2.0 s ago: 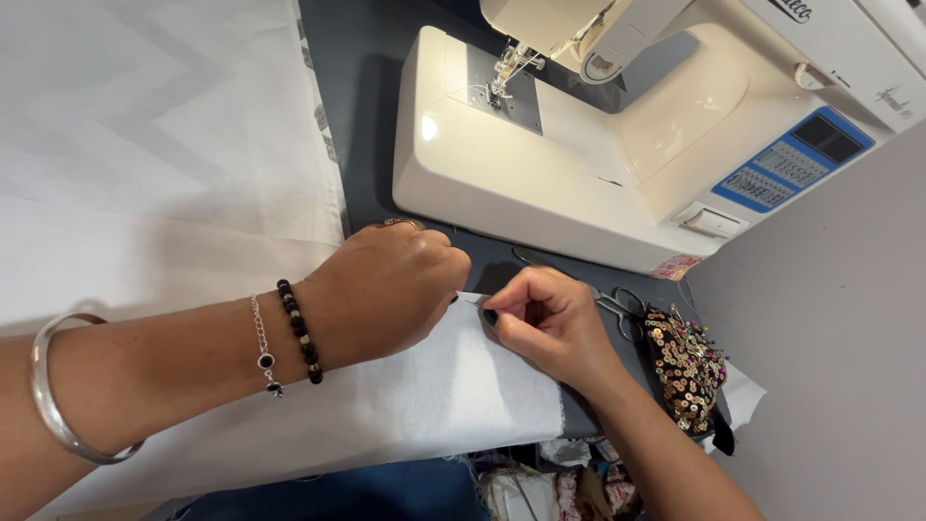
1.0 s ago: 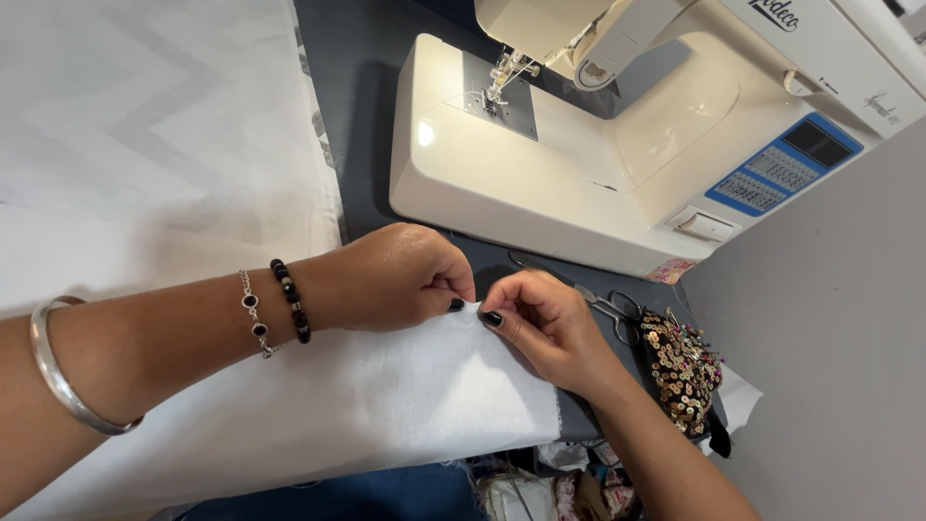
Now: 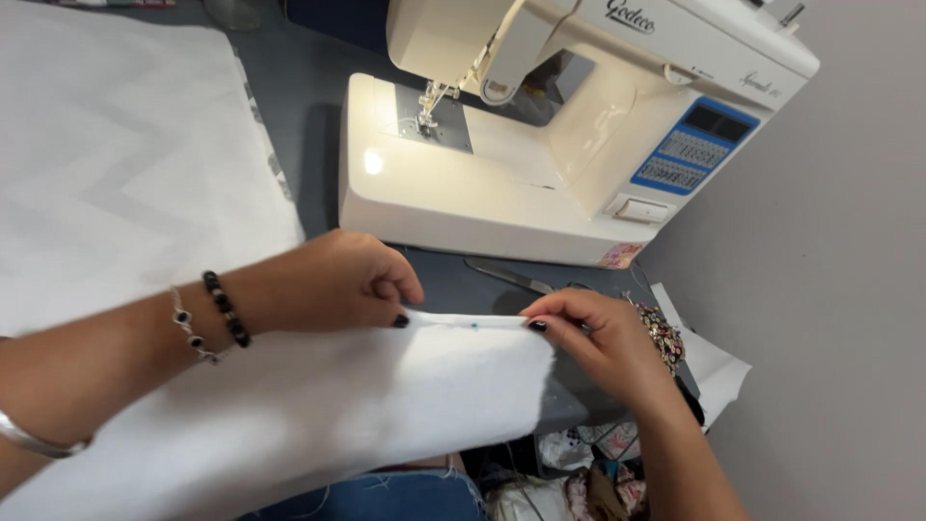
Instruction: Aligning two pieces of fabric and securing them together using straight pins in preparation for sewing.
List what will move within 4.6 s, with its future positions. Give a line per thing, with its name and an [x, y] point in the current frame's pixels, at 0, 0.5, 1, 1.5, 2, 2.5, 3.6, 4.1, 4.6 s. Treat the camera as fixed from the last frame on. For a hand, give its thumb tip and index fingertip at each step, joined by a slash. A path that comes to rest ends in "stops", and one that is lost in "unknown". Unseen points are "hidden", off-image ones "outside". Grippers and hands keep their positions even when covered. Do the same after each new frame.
white fabric: [311, 376] [313, 392] [261, 400] [261, 385] [307, 384] [301, 387] [308, 413] [314, 402] [299, 388]
left hand: [395, 312]/[408, 308] [377, 303]/[395, 291] [118, 419]/[138, 450] [135, 305]/[137, 282] [409, 294]/[423, 286] [431, 284]/[395, 306] [417, 294]/[404, 314] [388, 298]/[409, 305] [409, 278]/[398, 288]
right hand: [537, 318]/[527, 314] [550, 311]/[544, 289] [478, 316]/[468, 307] [477, 314]/[463, 292] [481, 303]/[472, 294] [482, 302]/[470, 296] [479, 298]/[469, 297] [487, 313]/[463, 303] [473, 310]/[454, 305]

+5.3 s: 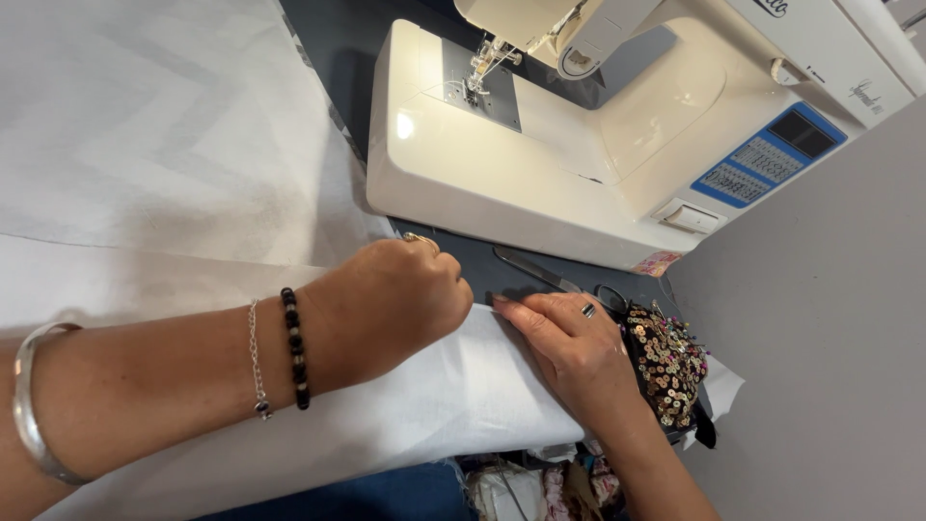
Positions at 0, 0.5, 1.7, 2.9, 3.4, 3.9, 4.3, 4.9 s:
white fabric: [318, 417] [326, 420] [314, 429] [385, 396] [388, 396] [387, 399] [386, 407] [301, 419]
red-headed straight pin: hidden hidden hidden hidden hidden [667, 324] [691, 326] [483, 268]
left hand: [414, 289]/[404, 311] [422, 303]/[402, 340] [411, 299]/[402, 338] [378, 299]/[381, 331] [378, 300]/[387, 331] [379, 296]/[384, 337] [384, 302]/[385, 340] [407, 300]/[393, 326]
right hand: [514, 318]/[494, 308] [536, 332]/[507, 307] [494, 319]/[465, 307] [697, 369]/[683, 355] [671, 334]/[666, 322] [679, 336]/[673, 332] [707, 332]/[697, 335] [491, 278]/[491, 257]

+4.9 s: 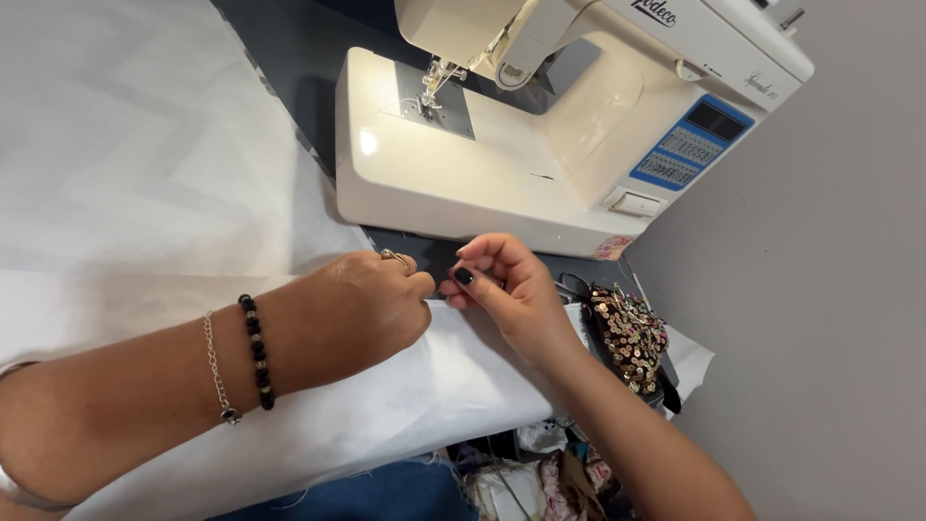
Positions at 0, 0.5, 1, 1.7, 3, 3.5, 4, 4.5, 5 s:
white fabric: [297, 417] [293, 391] [286, 400] [297, 426] [296, 436] [287, 415] [280, 392] [211, 370] [211, 371]
red-headed straight pin: [454, 265] [455, 270] [447, 282] [434, 300] [433, 313] [430, 314] [429, 311] hidden hidden
left hand: [386, 298]/[375, 324] [397, 291]/[381, 306] [387, 289]/[386, 299] [397, 293]/[386, 302] [403, 304]/[401, 318] [410, 306]/[398, 313] [406, 295]/[400, 308] [263, 294]/[272, 277] [211, 281]/[244, 304]
right hand: [462, 273]/[461, 254] [459, 279]/[462, 261] [467, 313]/[449, 303] [443, 302]/[441, 300] [446, 322]/[444, 313] [449, 315]/[441, 311] [443, 318]/[440, 309] [428, 301]/[426, 284] [386, 291]/[369, 287]

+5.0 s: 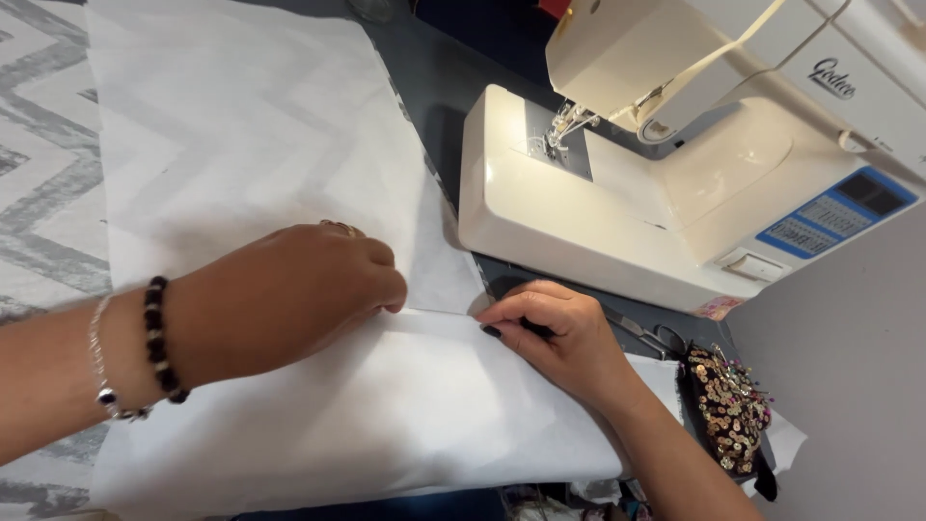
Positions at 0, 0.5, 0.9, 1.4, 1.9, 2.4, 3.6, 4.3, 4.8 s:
white fabric: [340, 376] [338, 370] [345, 404] [351, 410] [366, 417] [377, 410] [371, 403] [371, 405] [362, 415]
left hand: [353, 294]/[374, 319] [428, 302]/[391, 307] [376, 304]/[379, 342] [365, 306]/[383, 342] [386, 316]/[380, 354] [371, 312]/[381, 348] [384, 315]/[372, 347] [377, 315]/[364, 349] [369, 311]/[352, 356]
right hand: [498, 325]/[484, 320] [497, 328]/[481, 329] [500, 323]/[488, 315] [496, 325]/[493, 319] [504, 325]/[484, 317] [505, 328]/[500, 320] [515, 329]/[490, 319] stops

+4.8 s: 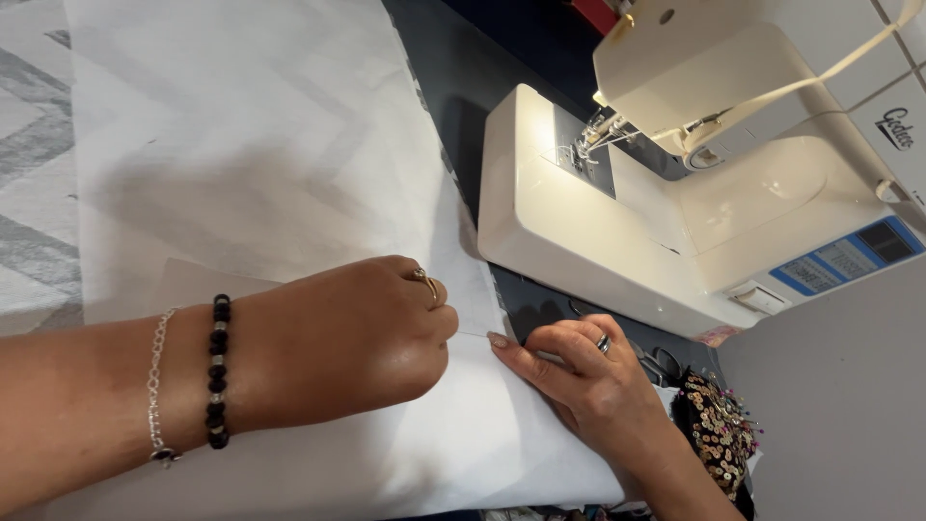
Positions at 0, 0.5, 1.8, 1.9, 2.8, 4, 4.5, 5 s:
white fabric: [369, 439] [362, 442] [351, 411] [353, 412] [344, 407] [380, 386] [396, 369] [394, 371]
left hand: [381, 321]/[363, 373] [364, 321]/[364, 381] [418, 330]/[402, 353] [416, 331]/[399, 353] [414, 336]/[404, 348] [398, 333]/[387, 335] [388, 313]/[377, 325] [386, 315]/[374, 328]
right hand: [535, 352]/[500, 342] [492, 343]/[460, 335] [496, 306]/[478, 324] [491, 317]/[482, 333] [516, 331]/[505, 325] [565, 418]/[564, 383] [770, 437]/[755, 414] [770, 434]/[760, 426]

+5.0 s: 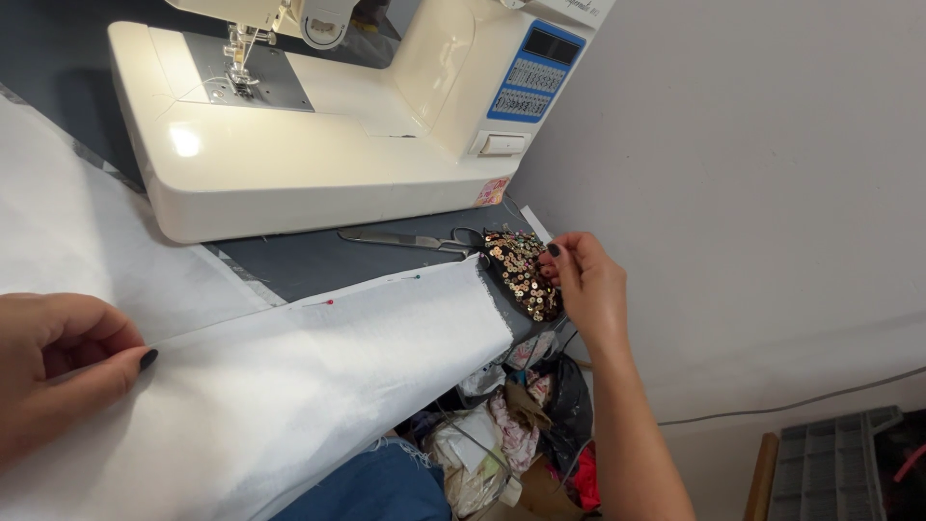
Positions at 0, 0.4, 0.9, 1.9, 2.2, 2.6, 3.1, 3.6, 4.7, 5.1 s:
white fabric: [195, 405] [172, 423] [88, 486] [67, 501] [71, 499] [63, 498] [70, 499] [64, 492] outside outside
straight pin: [547, 249] [565, 250] [212, 330] [208, 335] [200, 343] [186, 350] [206, 352] [202, 358] hidden hidden
left hand: [143, 360]/[139, 379] [143, 366]/[142, 370] [137, 359]/[131, 376] [105, 352]/[81, 414] [105, 366]/[128, 393] [124, 363]/[128, 396] [143, 357]/[114, 410] [155, 366]/[182, 387] outside outside
right hand: [560, 252]/[552, 250] [577, 255]/[573, 249] [228, 320]/[221, 322] [236, 325]/[237, 331] [233, 333]/[237, 336] [217, 340]/[220, 348] [238, 351]/[233, 358] [224, 342]/[223, 353] [70, 385]/[61, 372] [74, 363]/[56, 382]

